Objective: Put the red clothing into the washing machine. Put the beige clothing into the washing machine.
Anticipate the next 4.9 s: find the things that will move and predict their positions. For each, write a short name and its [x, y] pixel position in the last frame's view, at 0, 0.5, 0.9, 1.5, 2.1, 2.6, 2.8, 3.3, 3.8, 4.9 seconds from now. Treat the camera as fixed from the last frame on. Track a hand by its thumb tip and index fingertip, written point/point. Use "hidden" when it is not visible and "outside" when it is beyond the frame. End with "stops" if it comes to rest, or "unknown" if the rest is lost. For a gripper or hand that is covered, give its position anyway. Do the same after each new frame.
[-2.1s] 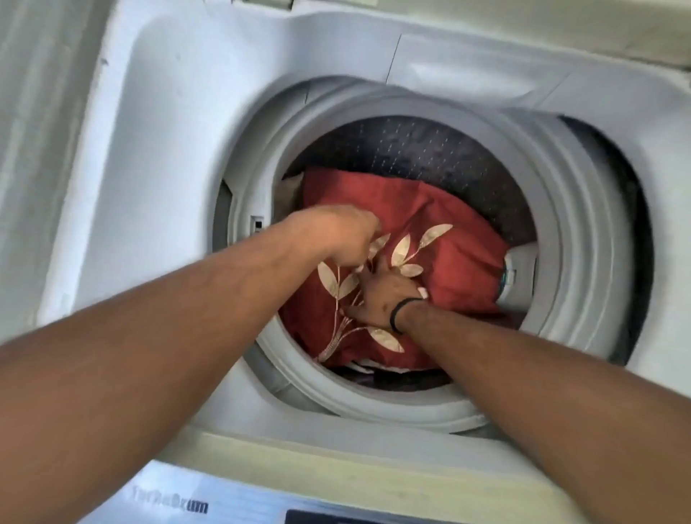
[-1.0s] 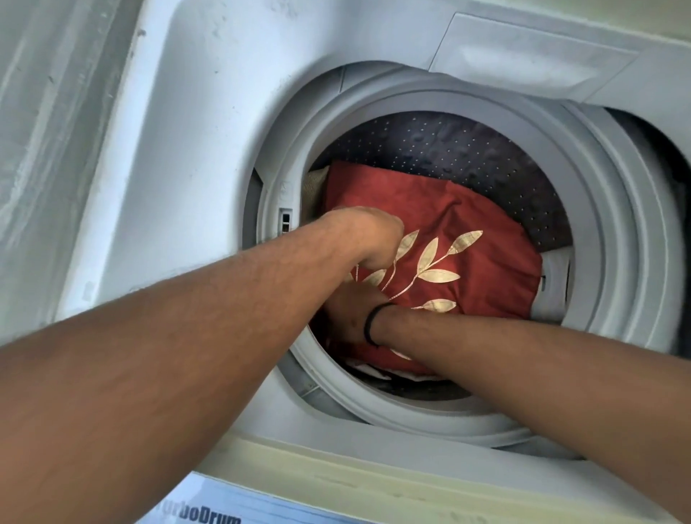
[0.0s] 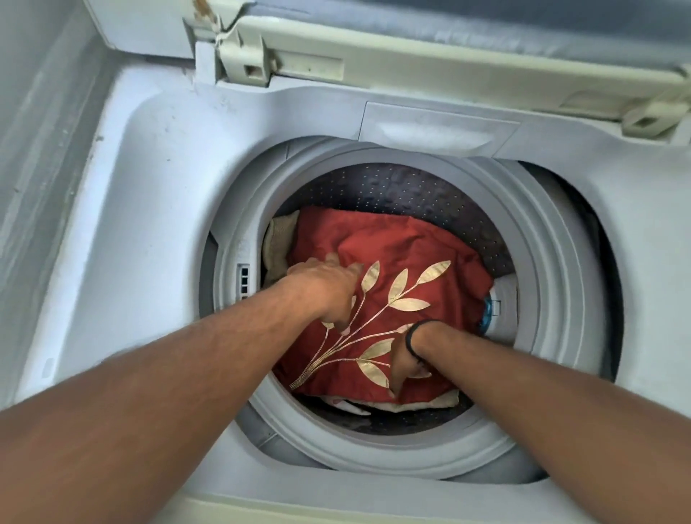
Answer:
red cloth with leaf pattern: [387, 303] [398, 322] [398, 322] [398, 322] hidden hidden hidden hidden hidden hidden
left hand: [342, 333]/[358, 265] [395, 307]/[392, 294] outside unknown
right hand: [393, 387]/[411, 371] [423, 294]/[428, 298] outside unknown

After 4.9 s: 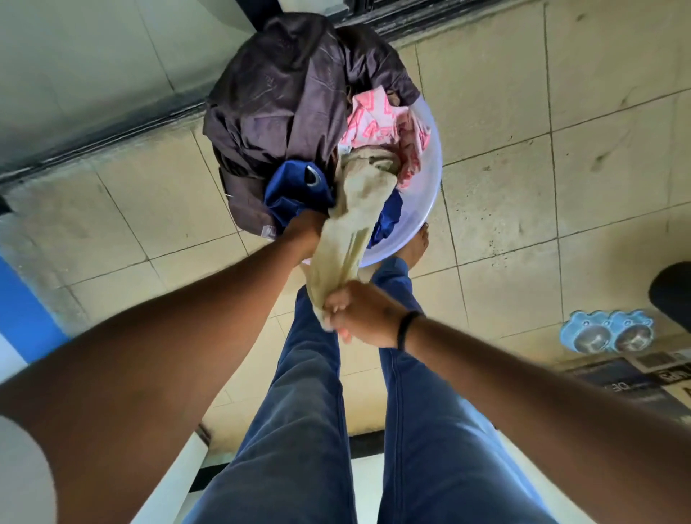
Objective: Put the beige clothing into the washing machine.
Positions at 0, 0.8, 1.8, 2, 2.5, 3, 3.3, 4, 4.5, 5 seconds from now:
beige garment: [351, 221] [380, 243] [391, 285] [386, 296] outside hidden hidden hidden hidden hidden
left hand: [323, 222]/[323, 224] [409, 286]/[386, 313] [401, 317]/[379, 319] [385, 337]/[360, 342] outside unknown
right hand: [329, 321]/[330, 331] [369, 192]/[371, 183] [353, 209]/[384, 190] [376, 230]/[376, 230] outside unknown

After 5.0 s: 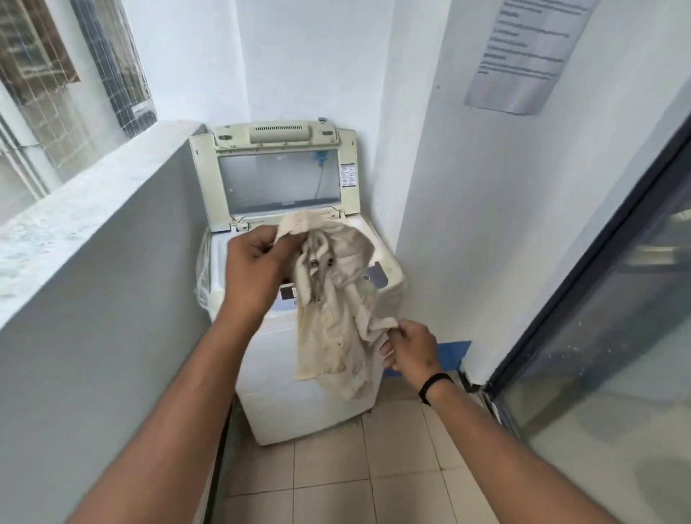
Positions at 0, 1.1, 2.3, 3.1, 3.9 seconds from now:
beige garment: [337, 303] [299, 258] [311, 293] [302, 280] [302, 280]
left hand: [301, 234]/[299, 254] [267, 268]/[266, 262] [286, 289]/[277, 282] [289, 277]/[287, 287] [375, 387]/[385, 376]
right hand: [392, 328]/[383, 341] [330, 259]/[333, 262] [308, 279]/[305, 278] [334, 270]/[341, 276] [448, 445]/[446, 453]

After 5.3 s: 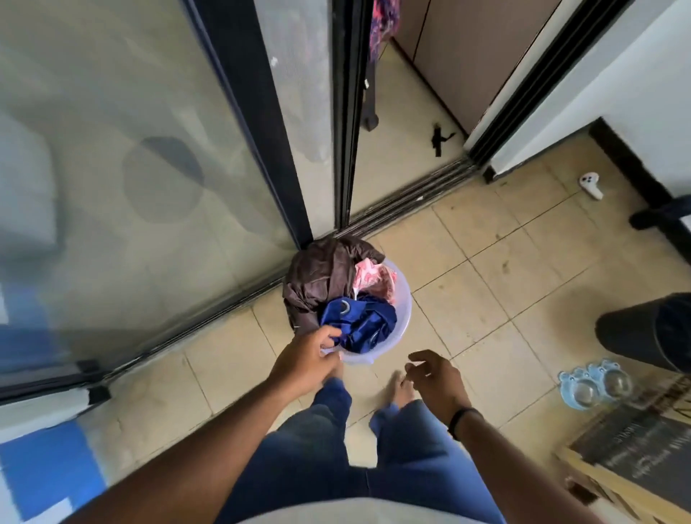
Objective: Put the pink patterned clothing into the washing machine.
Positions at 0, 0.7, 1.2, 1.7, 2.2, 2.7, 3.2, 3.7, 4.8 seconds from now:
pink patterned garment: [375, 279] [375, 279] [373, 279] [372, 313] [383, 325] [371, 314] [370, 311] [368, 329] [375, 330]
left hand: [341, 354]/[343, 335] [362, 342]/[354, 339] [361, 341]/[354, 343] [362, 337]/[355, 342] [380, 342]/[375, 352] [371, 321]/[361, 332] [371, 329]/[371, 326] [355, 318]/[351, 327] [387, 343]/[387, 342]
right hand: [411, 370]/[408, 364] [371, 292]/[371, 288] [375, 290]/[375, 290] [369, 366]/[366, 371] [383, 307]/[386, 308] [362, 357]/[359, 361] [382, 324]/[378, 308] [383, 324]/[372, 316] [390, 317]/[378, 312]

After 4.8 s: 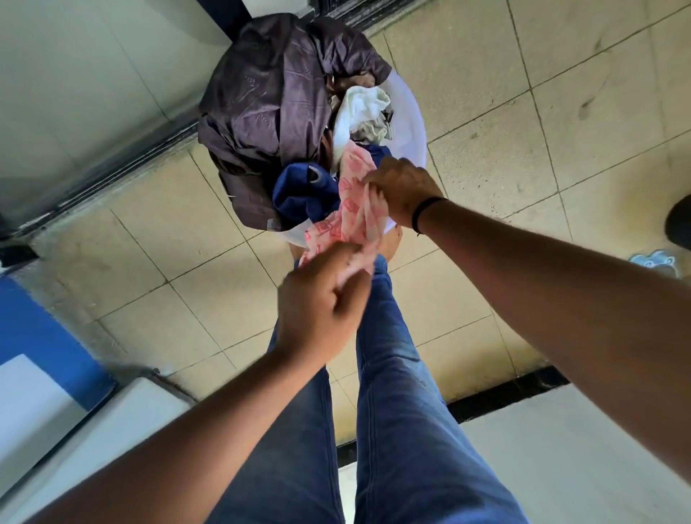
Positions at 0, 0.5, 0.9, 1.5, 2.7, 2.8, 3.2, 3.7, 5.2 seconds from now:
pink patterned garment: [354, 216] [328, 217] [331, 214] [32, 329] hidden hidden hidden hidden outside
left hand: [361, 264]/[363, 260] [324, 186]/[315, 186] [342, 261]/[339, 254] outside unknown
right hand: [385, 191]/[366, 180] [351, 183]/[364, 161] [366, 201]/[356, 149] [368, 180]/[379, 168] unknown

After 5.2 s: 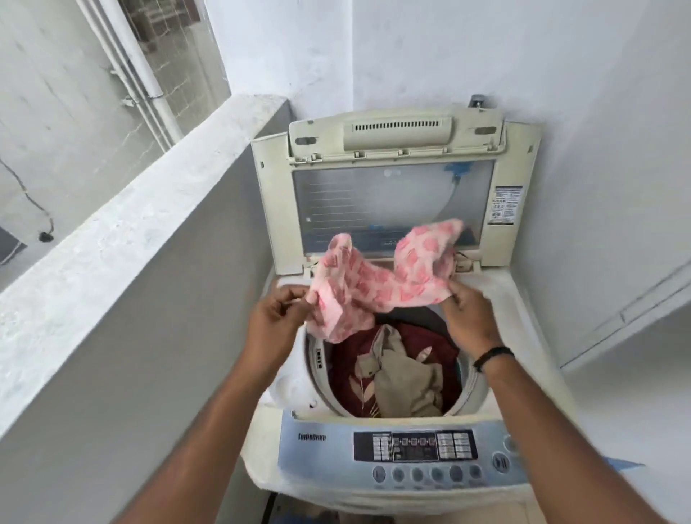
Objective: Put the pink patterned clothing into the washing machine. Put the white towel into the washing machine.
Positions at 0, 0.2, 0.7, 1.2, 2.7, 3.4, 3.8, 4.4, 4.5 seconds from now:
pink patterned garment: [378, 283] [386, 337] [383, 362] [374, 355] [369, 377] hidden hidden hidden hidden
left hand: [310, 298]/[317, 301] [328, 327]/[335, 327] [357, 346]/[361, 342] [373, 397]/[382, 376] [358, 502]/[367, 407] outside unknown
right hand: [440, 291]/[429, 283] [437, 345]/[436, 353] [419, 338]/[422, 343] [399, 385]/[401, 350] [436, 472]/[449, 437] outside unknown

